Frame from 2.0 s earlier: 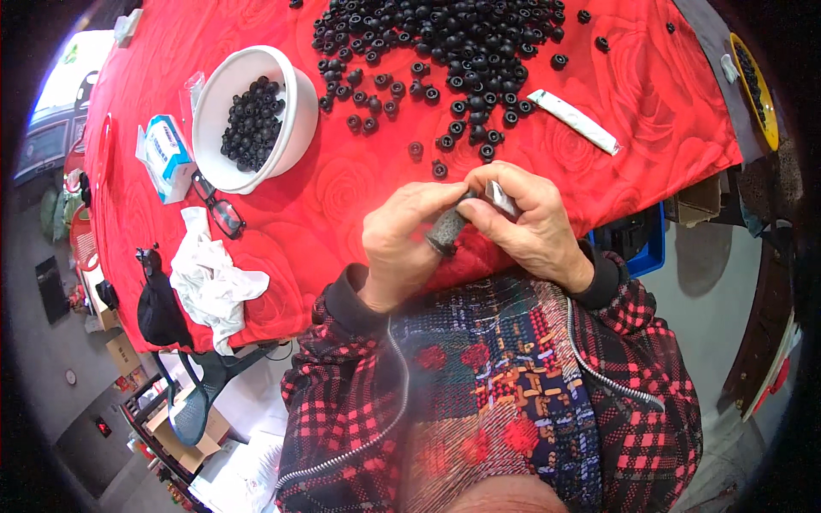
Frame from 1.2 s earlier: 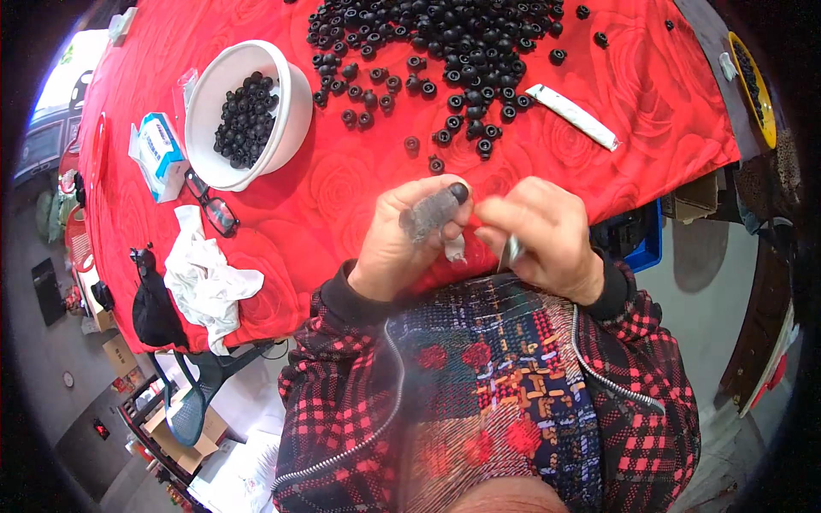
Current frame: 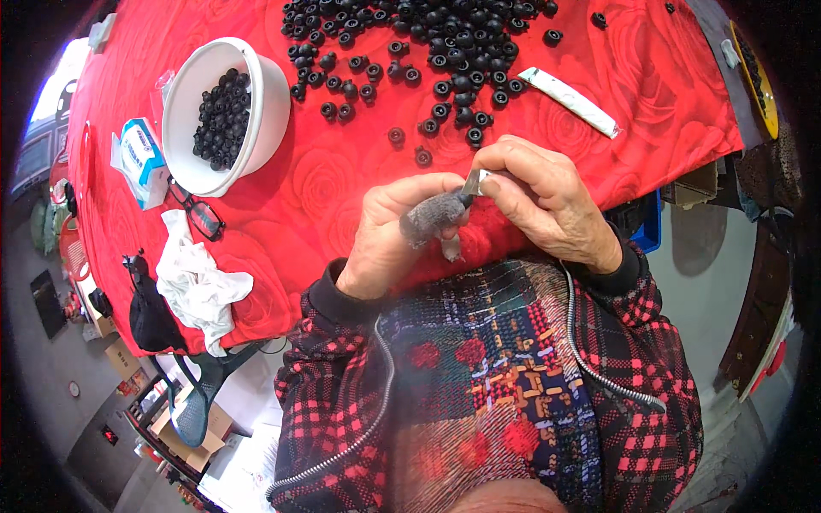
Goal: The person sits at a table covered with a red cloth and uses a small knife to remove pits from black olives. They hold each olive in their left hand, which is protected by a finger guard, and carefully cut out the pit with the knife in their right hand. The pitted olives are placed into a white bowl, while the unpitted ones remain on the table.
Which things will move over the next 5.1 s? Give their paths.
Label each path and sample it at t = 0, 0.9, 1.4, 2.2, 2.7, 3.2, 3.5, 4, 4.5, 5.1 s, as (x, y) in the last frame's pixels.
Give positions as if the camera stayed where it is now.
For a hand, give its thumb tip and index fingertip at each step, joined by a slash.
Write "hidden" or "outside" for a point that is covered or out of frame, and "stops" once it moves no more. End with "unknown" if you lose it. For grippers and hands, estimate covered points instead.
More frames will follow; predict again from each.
small knife: (476, 182) (523, 189) (487, 227) (508, 182) (517, 177) (497, 179) (488, 174) (480, 174) stops
black olive: (423, 156) (423, 156) (423, 156) (425, 162) (444, 171) (459, 195) stops
left hand: (440, 204)/(463, 183) (436, 194)/(455, 180) (428, 209)/(436, 178) (408, 169)/(423, 147) (435, 183)/(443, 152) (459, 213)/(458, 175) (460, 213)/(462, 174) (456, 207)/(463, 169) (456, 204)/(466, 173) (450, 203)/(467, 181)
right hand: (489, 183)/(483, 172) (515, 213)/(505, 188) (478, 241)/(462, 188) (494, 199)/(493, 162) (499, 203)/(493, 160) (501, 195)/(491, 163) (492, 188)/(488, 163) (489, 190)/(485, 165) (487, 190)/(482, 169) (485, 193)/(479, 174)

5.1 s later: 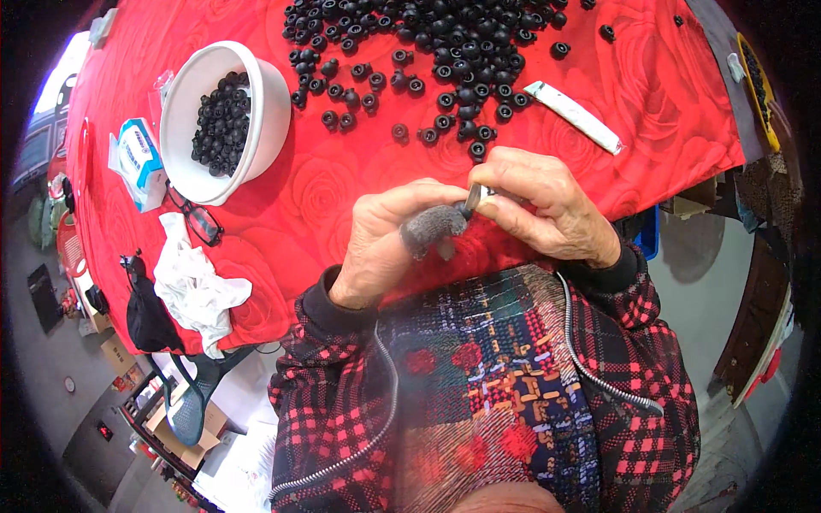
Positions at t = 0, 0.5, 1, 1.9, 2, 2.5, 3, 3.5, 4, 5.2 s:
small knife: (477, 196) (502, 181) (483, 190) (499, 189) (494, 189) (507, 250) (512, 262) (485, 188) (471, 186) (474, 190)
black olive: (463, 210) (443, 191) (460, 210) (463, 198) (463, 209) (465, 249) (461, 222) (454, 209) (452, 207) (460, 207)
left hand: (448, 219)/(467, 197) (437, 205)/(446, 176) (450, 221)/(461, 187) (452, 208)/(453, 180) (447, 205)/(446, 175) (450, 233)/(470, 241) (446, 223)/(469, 202) (446, 222)/(464, 192) (440, 215)/(461, 190) (443, 215)/(463, 192)
right hand: (484, 209)/(479, 190) (502, 197)/(494, 184) (489, 206)/(482, 187) (471, 201)/(473, 183) (457, 207)/(460, 183) (484, 259)/(467, 236) (473, 242)/(466, 212) (495, 205)/(488, 180) (485, 200)/(481, 180) (483, 205)/(478, 185)

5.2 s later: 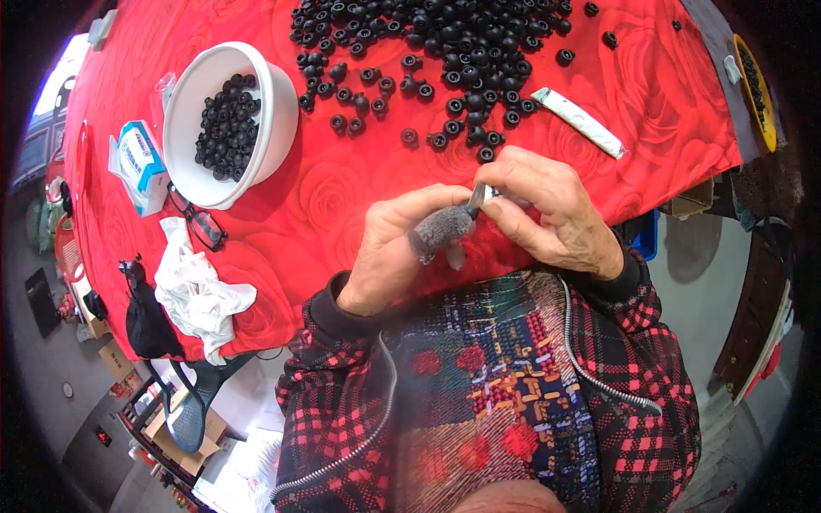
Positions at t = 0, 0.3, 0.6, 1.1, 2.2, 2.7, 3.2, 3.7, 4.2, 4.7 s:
small knife: (482, 195) (486, 221) (481, 240) (503, 189) (518, 221) (537, 239) (527, 283) (508, 207) (498, 205) (498, 207)
black olive: (409, 136) (409, 136) (409, 136) (409, 136) (485, 209) (486, 236) (475, 224) stops
left hand: (452, 219)/(471, 197) (466, 227)/(483, 217) (452, 223)/(474, 214) (179, 166)/(157, 139) (448, 192)/(483, 201) (453, 229)/(483, 226) (449, 232)/(477, 206) (463, 234)/(479, 212) stops
right hand: (491, 209)/(486, 189) (481, 237)/(476, 190) (476, 254)/(463, 203) (496, 199)/(499, 167) (478, 229)/(485, 195) (484, 255)/(480, 222) (478, 246)/(484, 222) (516, 220)/(506, 194) (503, 219)/(501, 196) unknown

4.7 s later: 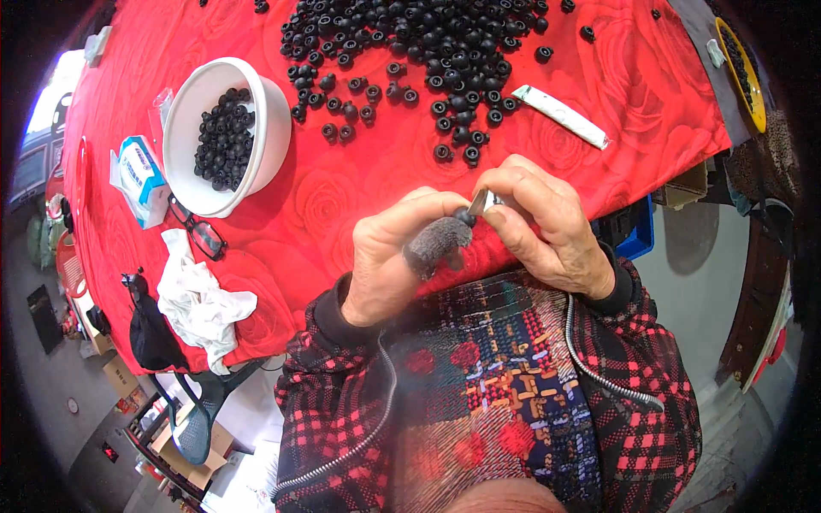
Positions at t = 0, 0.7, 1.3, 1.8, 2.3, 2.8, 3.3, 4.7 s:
small knife: (484, 203) (485, 207) (484, 209) (503, 223) (478, 230) (490, 201) (478, 193) (476, 182)
black olive: (464, 217) (471, 224) (472, 225) (428, 185) (463, 211) (460, 208) (459, 206) (455, 199)
left hand: (456, 232)/(469, 207) (456, 234)/(474, 211) (452, 226)/(476, 209) (415, 184)/(440, 179) (444, 207)/(464, 188) (443, 215)/(460, 195) (447, 216)/(463, 195) (440, 207)/(456, 187)

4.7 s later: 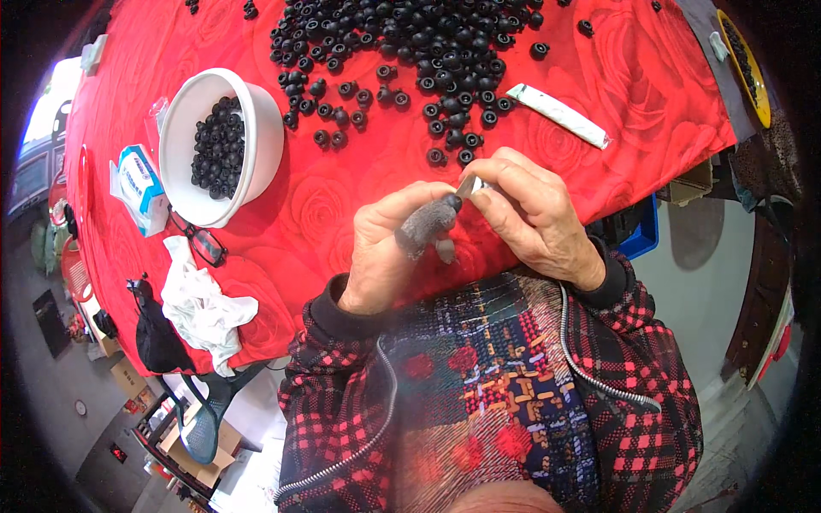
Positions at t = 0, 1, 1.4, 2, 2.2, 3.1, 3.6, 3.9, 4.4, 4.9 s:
small knife: (471, 186) (470, 188) (471, 194) (485, 190) (508, 242) (526, 270) (483, 199) (472, 198) stops
black olive: (452, 203) (454, 203) (456, 207) (456, 190) (469, 227) (464, 227) (460, 221) (459, 218) stops
left hand: (435, 212)/(451, 190) (437, 211)/(454, 192) (434, 216)/(456, 196) (447, 211)/(445, 181) (437, 215)/(463, 216) (454, 241)/(468, 216) (456, 238)/(465, 207) (447, 232)/(462, 203) (438, 224)/(456, 198) (438, 223)/(457, 199)
right hand: (480, 195)/(472, 179) (479, 198)/(471, 180) (479, 206)/(472, 191) (450, 210)/(454, 185) (476, 241)/(461, 214) (484, 252)/(484, 223) (496, 209)/(486, 190) (484, 211)/(477, 190) (480, 207)/(474, 189) (476, 208)/(474, 191)

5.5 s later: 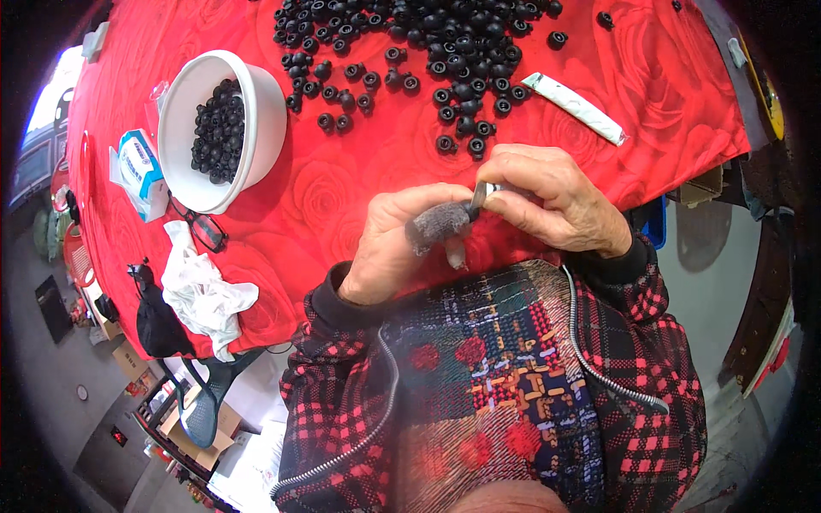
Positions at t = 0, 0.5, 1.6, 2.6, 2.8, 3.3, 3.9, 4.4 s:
small knife: (484, 194) (521, 202) (525, 291) (544, 231) (547, 217) (523, 216) (522, 280) (492, 188)
black olive: (470, 210) (453, 190) (467, 225) hidden hidden hidden hidden hidden
black olive: (445, 144) (445, 144) (445, 144) (441, 134) (450, 155) (475, 201) (474, 214) (465, 209)
left hand: (446, 212)/(471, 193) (433, 190)/(461, 181) (452, 231)/(483, 215) (448, 142)/(440, 122) (442, 164)/(448, 145) (451, 192)/(477, 178) (448, 224)/(479, 199) (448, 221)/(468, 196)
right hand: (489, 211)/(485, 194) (485, 213)/(477, 175) (476, 246)/(471, 233) (505, 197)/(517, 193) (498, 194)/(509, 176) (479, 214)/(479, 185) (479, 235)/(482, 209) (502, 197)/(487, 182)

